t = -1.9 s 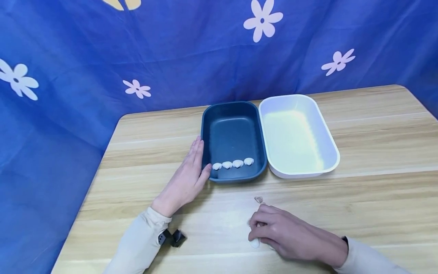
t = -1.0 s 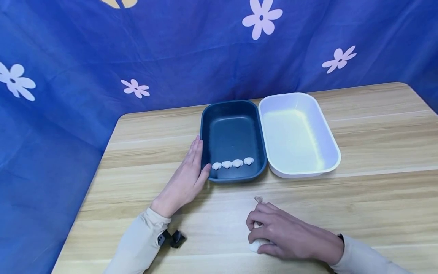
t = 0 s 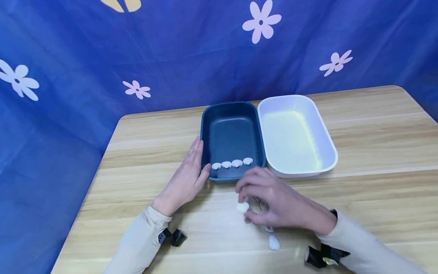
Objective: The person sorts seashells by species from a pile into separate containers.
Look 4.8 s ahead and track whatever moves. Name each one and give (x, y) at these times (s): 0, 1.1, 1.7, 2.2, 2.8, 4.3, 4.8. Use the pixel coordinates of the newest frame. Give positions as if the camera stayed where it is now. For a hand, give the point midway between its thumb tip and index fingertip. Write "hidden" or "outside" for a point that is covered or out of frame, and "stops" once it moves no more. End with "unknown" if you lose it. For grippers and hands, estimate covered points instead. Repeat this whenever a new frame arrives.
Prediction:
small white ribbed shell: (242, 207) (216, 153) (218, 157) stops
right hand: (232, 210) (205, 155) (206, 157) (208, 152) (241, 182) (260, 245) (260, 249)

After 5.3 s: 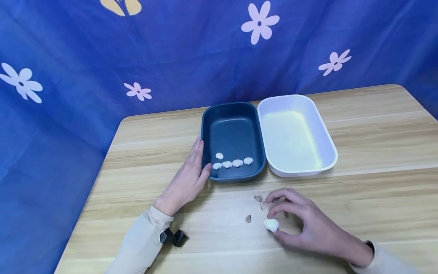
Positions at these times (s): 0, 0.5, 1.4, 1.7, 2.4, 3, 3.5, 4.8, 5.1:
larger white ribbed shell: (271, 225) (253, 182) (234, 151) (235, 152) stops
right hand: (260, 228) (241, 185) (223, 154) (224, 153) (224, 151) (226, 151) (236, 156) (247, 200) (245, 202)

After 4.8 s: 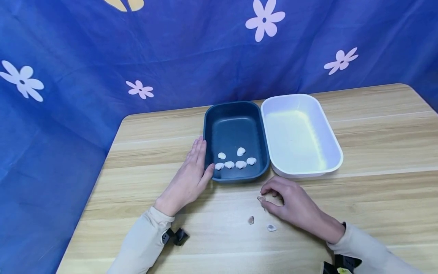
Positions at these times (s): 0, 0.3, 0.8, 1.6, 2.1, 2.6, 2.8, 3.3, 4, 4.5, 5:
small brown shell: (261, 199) (261, 200) (261, 200) (261, 204) (261, 204) (260, 205) (262, 201) (284, 171) (295, 139) stops
right hand: (250, 201) (248, 202) (250, 204) (250, 206) (250, 207) (249, 207) (251, 204) (274, 172) (286, 141) (286, 135) (285, 137)

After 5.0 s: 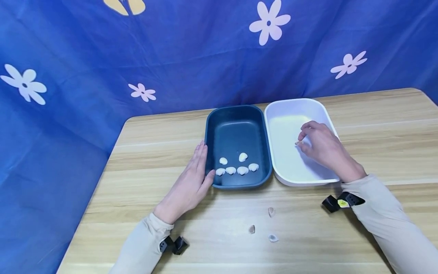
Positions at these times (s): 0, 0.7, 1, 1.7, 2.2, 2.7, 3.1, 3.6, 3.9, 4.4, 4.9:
small gray-white shell: (273, 238) (273, 238) (273, 238) (273, 238) (275, 235) (275, 235) (273, 238) (279, 218) (285, 185) (291, 159) (289, 157)
right hand: (289, 142) (308, 156) (303, 182) (262, 240) (261, 237) (262, 239) (260, 240) (266, 220) (272, 187) (278, 160) (275, 158)

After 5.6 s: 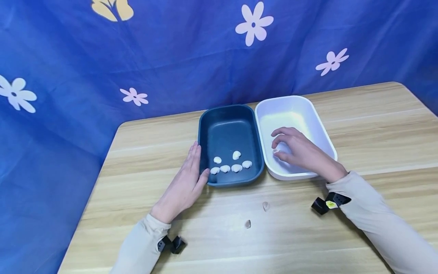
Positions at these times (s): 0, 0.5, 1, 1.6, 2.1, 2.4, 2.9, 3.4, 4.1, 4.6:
small dark brown shell: (248, 224) (248, 224) (248, 224) (248, 224) (249, 222) (248, 221) (260, 187) (278, 163) (288, 150) (288, 149)
right hand: (265, 152) (269, 149) (268, 155) (237, 221) (237, 228) (235, 224) (249, 188) (266, 165) (276, 151) (277, 149)

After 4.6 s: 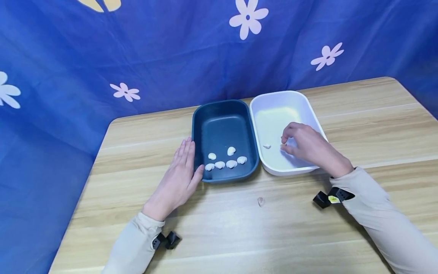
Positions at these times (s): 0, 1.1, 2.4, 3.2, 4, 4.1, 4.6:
small dark brown shell: (283, 145) (275, 148) stops
right hand: (272, 146) (264, 146) (261, 177) (250, 204) (249, 208) (249, 209) (248, 212)

